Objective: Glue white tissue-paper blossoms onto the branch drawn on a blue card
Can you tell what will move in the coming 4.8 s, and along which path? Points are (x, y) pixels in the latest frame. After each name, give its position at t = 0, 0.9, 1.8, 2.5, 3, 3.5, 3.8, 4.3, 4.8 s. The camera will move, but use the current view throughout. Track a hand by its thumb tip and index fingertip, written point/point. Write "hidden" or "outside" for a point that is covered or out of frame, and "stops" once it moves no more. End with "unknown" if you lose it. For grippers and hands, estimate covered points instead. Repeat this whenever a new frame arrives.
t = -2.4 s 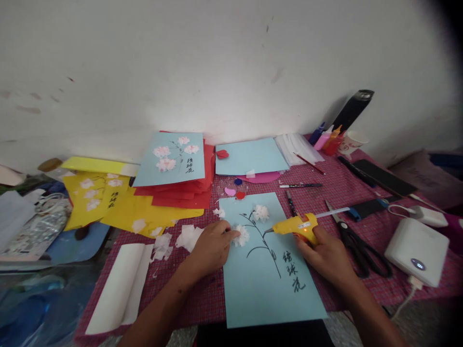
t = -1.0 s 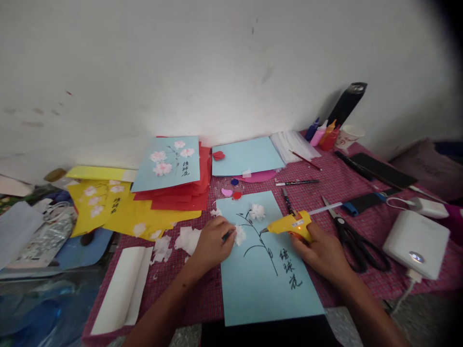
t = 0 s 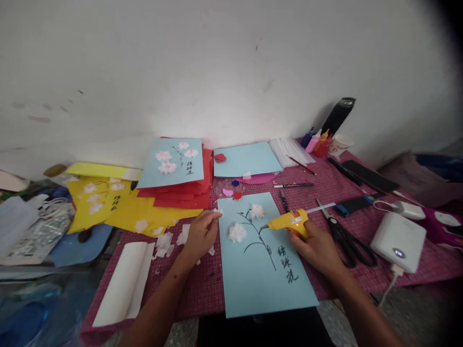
yellow hot glue gun: (292, 221) (293, 220) (294, 220) (293, 221) (293, 220) (293, 221) (293, 221) (293, 221) (271, 227)
left hand: (215, 220)/(223, 217) (220, 238)/(235, 236) (208, 217)/(213, 215) (222, 245)/(242, 238) (222, 241)/(239, 234) (225, 244)/(242, 235) (225, 245)/(242, 238) (219, 235)/(233, 229) (216, 229)/(225, 225)
right hand: (290, 232)/(301, 237) (291, 230)/(300, 235) (291, 230)/(301, 235) (291, 231)/(303, 237) (290, 231)/(303, 237) (291, 231)/(303, 237) (291, 232)/(303, 237) (291, 231)/(302, 236) (275, 236)/(284, 238)

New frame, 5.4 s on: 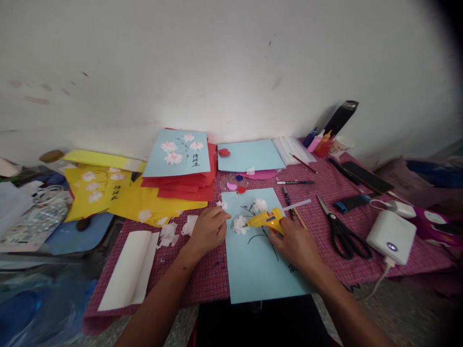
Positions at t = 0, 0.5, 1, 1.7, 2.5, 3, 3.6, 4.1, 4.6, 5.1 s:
yellow hot glue gun: (268, 219) (269, 219) (297, 213) (303, 195) (305, 199) stops
small white tissue-paper petal: hidden hidden hidden (221, 205) (223, 201) (230, 212) (236, 219) (237, 221) (238, 222) (239, 225)
left hand: (223, 220)/(231, 219) (220, 219)/(229, 215) (220, 217)/(228, 214) (207, 208)/(213, 205) (222, 206)/(223, 209) (227, 213)/(230, 215) (231, 219)/(235, 223) (233, 223)/(237, 224) (237, 228)/(239, 218) (235, 226)/(238, 227)
right hand: (272, 229)/(280, 231) (274, 230)/(280, 231) (294, 227)/(300, 231) (297, 207)/(303, 205) (273, 222)/(274, 219) (239, 218)/(237, 209) (236, 225)/(238, 215) (237, 226)/(238, 220) (242, 226)/(243, 224) (239, 229)/(240, 224)

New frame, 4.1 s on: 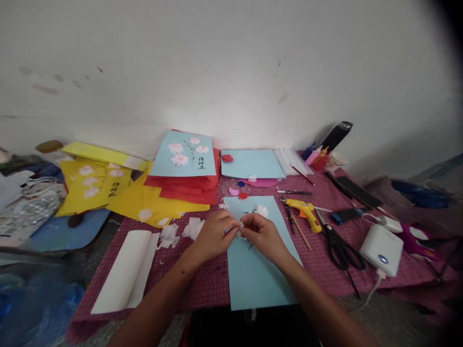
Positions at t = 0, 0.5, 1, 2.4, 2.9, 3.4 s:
right hand: (241, 230)/(241, 224) (245, 230)/(246, 229) (243, 233)/(243, 229) (249, 233)/(249, 237) (249, 232)/(248, 236) (279, 247)/(276, 243)

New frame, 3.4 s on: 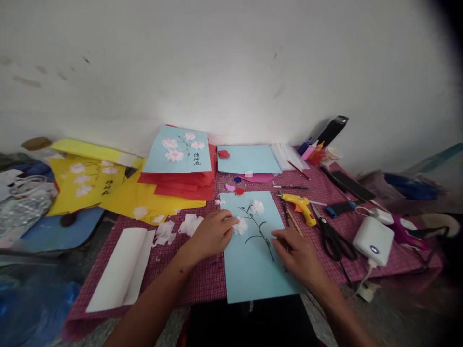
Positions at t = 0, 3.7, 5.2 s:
left hand: (232, 228)/(240, 223) (197, 274)/(204, 257) (180, 232)/(184, 224)
right hand: (275, 241)/(271, 237) (315, 307)/(306, 303) (290, 257)/(288, 253)

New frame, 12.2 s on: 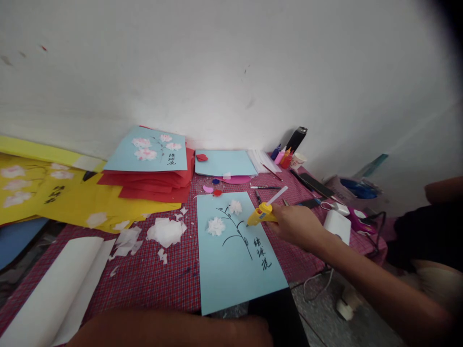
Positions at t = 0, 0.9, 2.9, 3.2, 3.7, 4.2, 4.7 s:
yellow hot glue gun: (261, 213) (282, 196) (276, 204) stops
right hand: (270, 220)/(274, 215) (280, 210)/(287, 204) (276, 236)/(273, 233) stops

